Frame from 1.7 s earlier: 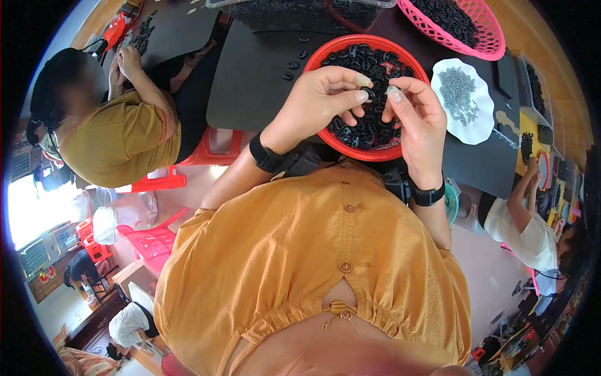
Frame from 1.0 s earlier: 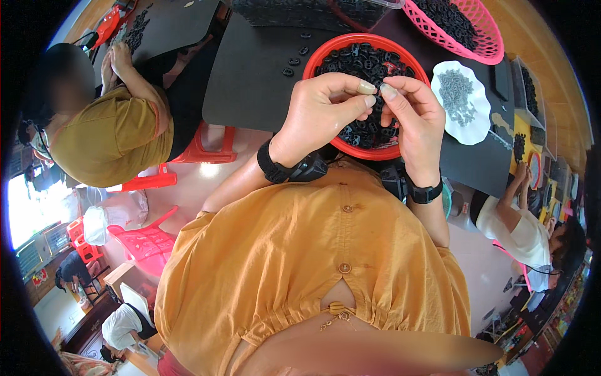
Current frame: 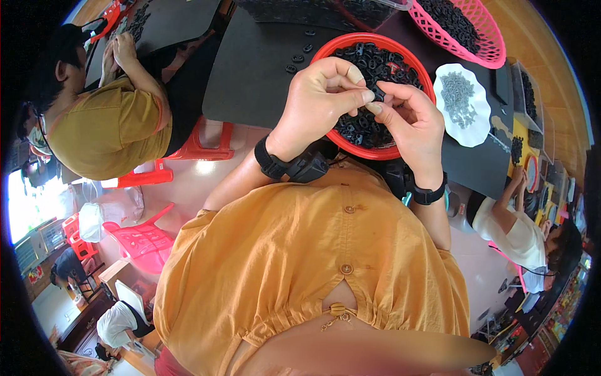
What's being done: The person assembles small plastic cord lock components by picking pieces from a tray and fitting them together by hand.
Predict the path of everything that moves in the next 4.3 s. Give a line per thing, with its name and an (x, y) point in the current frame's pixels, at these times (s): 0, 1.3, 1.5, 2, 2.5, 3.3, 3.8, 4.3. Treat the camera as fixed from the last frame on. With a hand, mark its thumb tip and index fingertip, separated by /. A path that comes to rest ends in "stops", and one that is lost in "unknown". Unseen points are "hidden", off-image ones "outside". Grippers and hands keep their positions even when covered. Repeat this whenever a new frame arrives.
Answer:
left hand: (367, 91)/(359, 83) (346, 84)/(346, 77) (345, 83)/(345, 77) (344, 81)/(345, 76) (341, 82)/(342, 77) (354, 88)/(354, 84) (367, 96)/(366, 88) (375, 107)/(374, 102)
right hand: (375, 106)/(380, 86) (404, 81)/(402, 74) (392, 79)/(392, 74) (383, 100)/(380, 99) (387, 105)/(378, 101) (390, 86)/(382, 83) (389, 111)/(387, 107) (397, 98)/(399, 97)

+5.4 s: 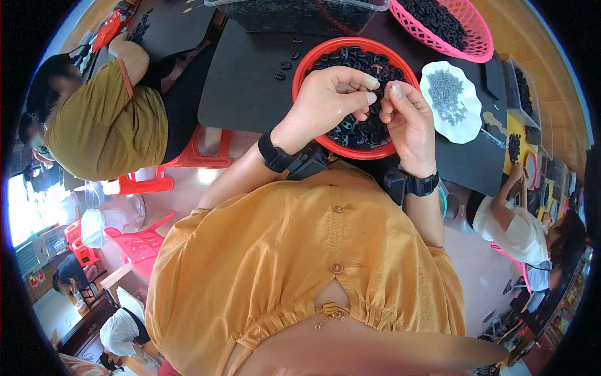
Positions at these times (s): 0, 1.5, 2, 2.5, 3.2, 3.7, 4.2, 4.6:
black cord lock plunger: (391, 87) (373, 88) (369, 80) (392, 76) (411, 90) (404, 92) (388, 94) (376, 86)
black oval cord lock housing: (377, 92) (367, 96) (364, 90) hidden hidden hidden hidden hidden
left hand: (369, 95)/(374, 86) (362, 89)/(362, 85) (359, 81)/(358, 77) (355, 88)/(354, 85) (351, 107)/(351, 100) (352, 115)/(358, 106) (368, 92)/(374, 88) (361, 92)/(364, 87)
right hand: (400, 89)/(389, 85) (379, 89)/(372, 84) (376, 84)/(371, 75) (399, 78)/(393, 72) (419, 94)/(415, 85) (413, 96)/(408, 87) (397, 97)/(391, 85) (385, 89)/(380, 77)

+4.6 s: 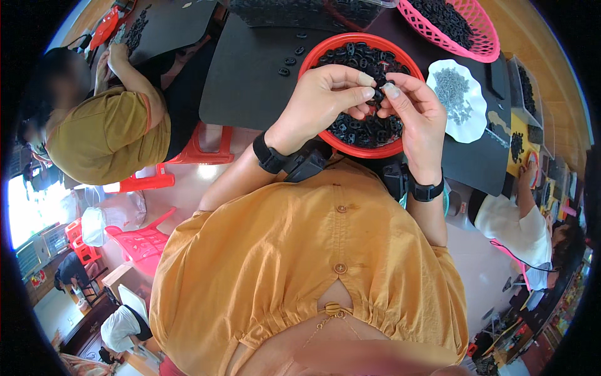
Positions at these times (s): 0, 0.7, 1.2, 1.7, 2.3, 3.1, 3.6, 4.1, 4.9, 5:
black cord lock plunger: (384, 85) (379, 87) (370, 85) (373, 86) (370, 92) hidden hidden hidden hidden hidden
left hand: (368, 90)/(372, 85) (367, 95)/(370, 83) (363, 90)/(362, 82) (362, 85)/(357, 77) (356, 85)/(341, 87) (346, 85)/(341, 75) (347, 88)/(343, 81) stops
right hand: (393, 88)/(388, 75) (387, 92)/(382, 80) (377, 96)/(374, 81) (367, 101)/(372, 74) (367, 102)/(370, 83) (447, 35)/(452, 22) (395, 65)/(392, 63) (394, 68)/(392, 67) (398, 73)/(404, 73) (401, 72)/(406, 74)

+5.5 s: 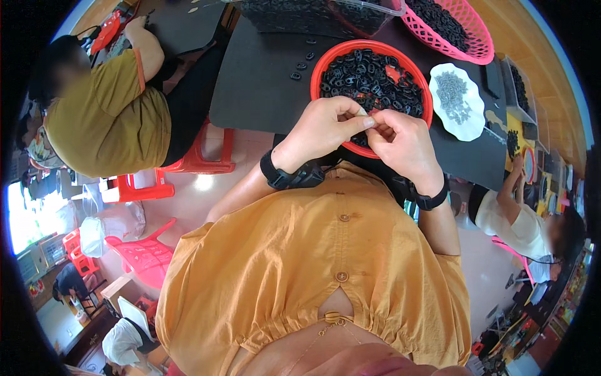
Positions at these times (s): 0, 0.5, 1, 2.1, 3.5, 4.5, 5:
black cord lock plunger: (391, 99) (372, 123) (365, 120) (422, 133) (398, 83) (390, 74) (398, 80)
left hand: (369, 120)/(364, 119) (368, 116)/(365, 122) (356, 108)/(356, 113) (362, 95)/(365, 88) (382, 82)/(385, 73) (379, 77)/(384, 67) (368, 89)/(372, 83)
right hand: (372, 129)/(376, 127) (375, 131)/(376, 123) (374, 122)/(374, 117) (425, 134)/(423, 129) (403, 87)/(400, 80) (393, 84)/(392, 73) (402, 84)/(397, 77)

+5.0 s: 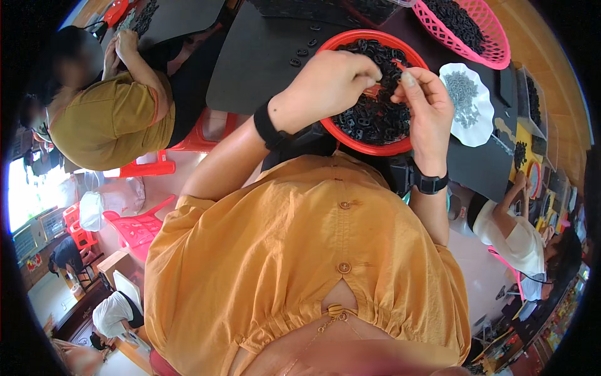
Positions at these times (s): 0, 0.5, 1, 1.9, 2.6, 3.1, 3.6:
black cord lock plunger: (402, 73) (410, 92) (409, 89) (387, 79) (381, 80) (379, 81) (373, 78)
left hand: (369, 80)/(374, 74) (366, 92)/(373, 85) (374, 93)/(377, 87) (375, 87)/(380, 79) (368, 89)/(370, 78) (368, 90)/(370, 79) (365, 83)/(364, 70)
right hand: (405, 78)/(401, 70) (418, 93)/(412, 85) (417, 91)/(411, 83) (395, 83)/(390, 72) (390, 81)/(387, 74) (386, 83)/(384, 76) (376, 87)/(376, 76)

